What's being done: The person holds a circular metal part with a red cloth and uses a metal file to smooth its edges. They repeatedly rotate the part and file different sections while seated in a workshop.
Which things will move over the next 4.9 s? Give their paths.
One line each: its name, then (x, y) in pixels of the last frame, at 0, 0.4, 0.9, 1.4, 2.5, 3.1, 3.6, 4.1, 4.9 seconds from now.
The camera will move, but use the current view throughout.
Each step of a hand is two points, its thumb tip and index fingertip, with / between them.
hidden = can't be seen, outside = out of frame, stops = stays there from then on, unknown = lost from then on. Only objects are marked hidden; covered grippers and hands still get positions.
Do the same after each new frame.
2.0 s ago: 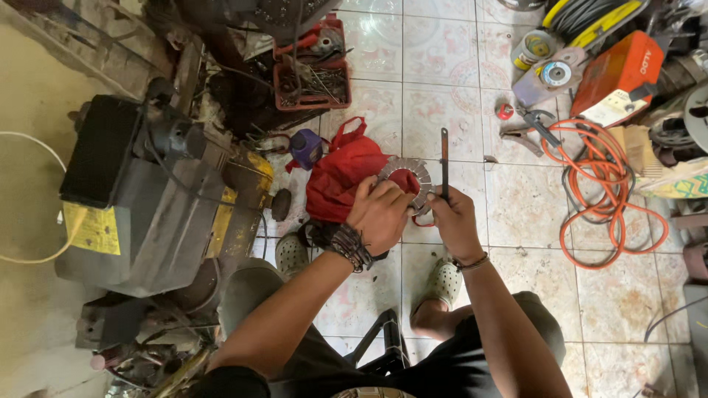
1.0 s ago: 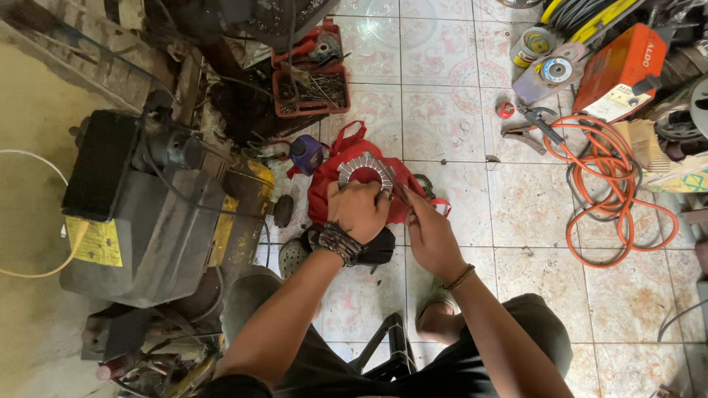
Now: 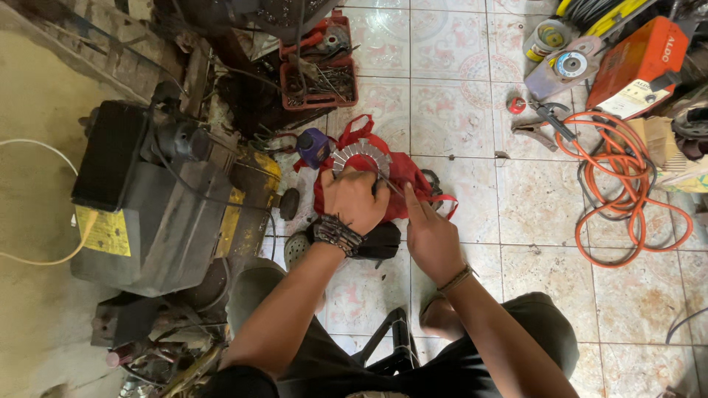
left hand: (381, 182)/(373, 193) (390, 188)/(381, 197) (391, 187)/(383, 193) (389, 181)/(379, 189) (395, 190)/(387, 197) (394, 185)/(384, 194) (386, 179)/(376, 187) (392, 184)/(383, 191) (391, 180)/(383, 189)
right hand: (415, 219)/(406, 185) (415, 217)/(408, 183) (414, 214)/(406, 180) (417, 215)/(409, 184) (413, 196)/(406, 222) (410, 197)/(408, 224) stops

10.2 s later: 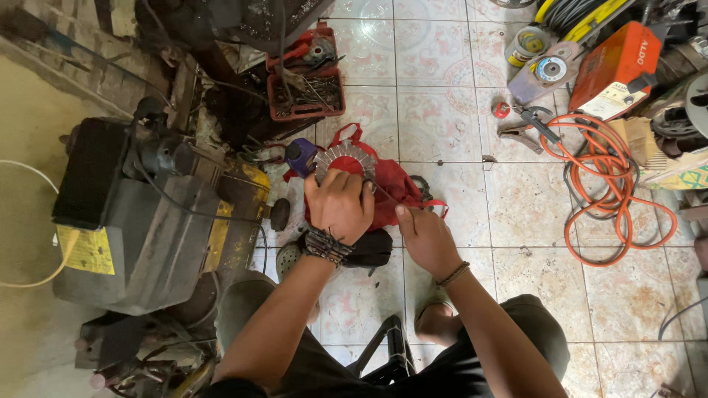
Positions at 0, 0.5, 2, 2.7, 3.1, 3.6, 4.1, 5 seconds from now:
slotted metal ring: (345, 170) (361, 180) (357, 177) (363, 182) (367, 183) (353, 176) (365, 182) (354, 177)
left hand: (367, 182)/(361, 193) (384, 191)/(374, 199) (382, 189)/(371, 198) (385, 192)/(376, 201) (390, 194)/(380, 204) (377, 188)/(368, 196) (387, 193)/(377, 204) (376, 188)/(368, 197)

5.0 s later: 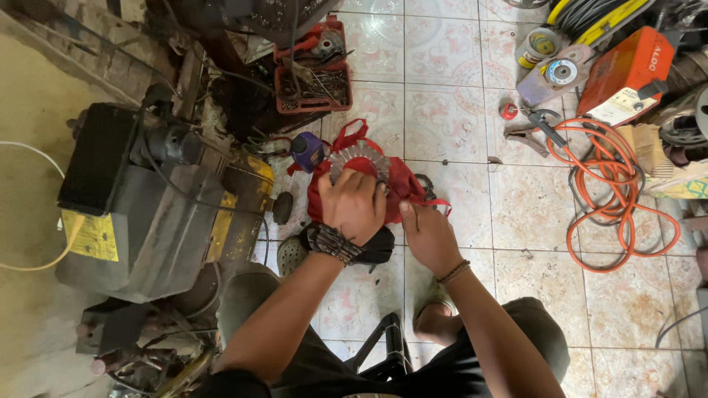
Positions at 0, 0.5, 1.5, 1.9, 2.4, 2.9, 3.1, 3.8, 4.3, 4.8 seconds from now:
left hand: (381, 184)/(374, 193) (389, 187)/(380, 196) (378, 186)/(362, 188) (376, 189)/(361, 187) (392, 200)/(378, 202) (380, 192)/(365, 194) (386, 195)/(373, 195) (378, 186)/(363, 192) (389, 197)/(377, 198) (390, 194)/(376, 199)
right hand: (404, 202)/(406, 229) (405, 200)/(408, 226) (417, 224)/(400, 188) (413, 224)/(395, 190) (414, 219)/(395, 186) (413, 224)/(394, 192) (411, 215)/(392, 185) (414, 220)/(394, 192) (412, 213)/(392, 186) (414, 213)/(393, 186)

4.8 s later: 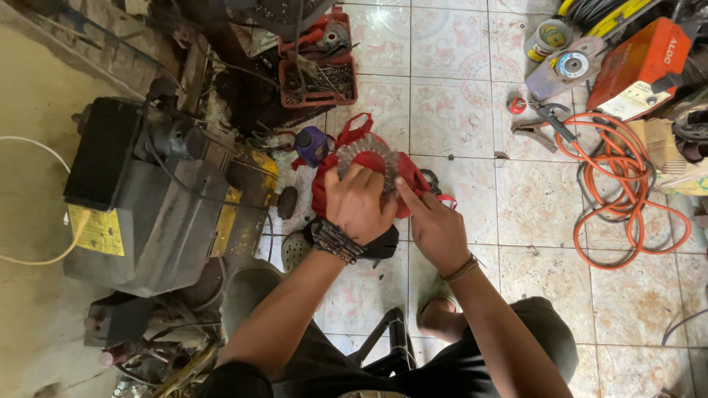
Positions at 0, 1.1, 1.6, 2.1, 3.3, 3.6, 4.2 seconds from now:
slotted metal ring: (367, 165) (363, 167) (374, 170) (364, 165) (364, 162) (354, 156) (330, 141)
hacksaw blade: (412, 198) (415, 200) (411, 196) (413, 201) (418, 200) (417, 200) (427, 200)
left hand: (394, 189)/(379, 194) (389, 186)/(375, 192) (394, 194)/(383, 197) (390, 189)/(376, 193) (389, 185)/(376, 189) (384, 175)/(369, 181) (362, 163)/(350, 162)
right hand: (418, 208)/(397, 181) (419, 216)/(400, 185) (416, 207)/(395, 178) (418, 211)/(396, 181) (422, 214)/(400, 182) (425, 217)/(403, 186) (434, 217)/(412, 182)

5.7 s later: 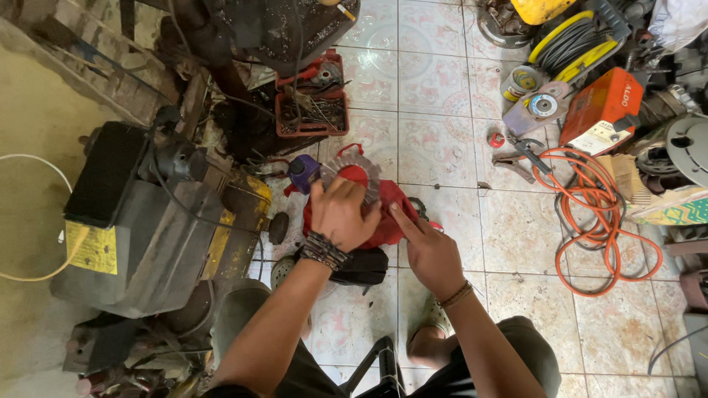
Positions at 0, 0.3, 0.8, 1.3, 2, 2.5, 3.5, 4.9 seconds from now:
slotted metal ring: (351, 180) (330, 167) (379, 199) (418, 201) (410, 203) (372, 168) (378, 171) (409, 204)
hacksaw blade: (407, 223) (416, 222) (440, 217) (447, 230) (443, 233) (416, 229) (403, 224) (443, 209)
left hand: (377, 202)/(363, 201) (357, 192)/(346, 189) (396, 227)/(386, 220) (403, 230)/(417, 210) (406, 225)/(401, 239) (366, 195)/(365, 209) (374, 196)/(378, 206) (418, 222)/(419, 211)
right hand: (413, 237)/(391, 207) (422, 238)/(405, 205) (435, 224)/(449, 194) (441, 222)/(464, 189) (435, 226)/(460, 192) (408, 235)/(407, 205) (407, 238)/(390, 207) (434, 217)/(449, 179)

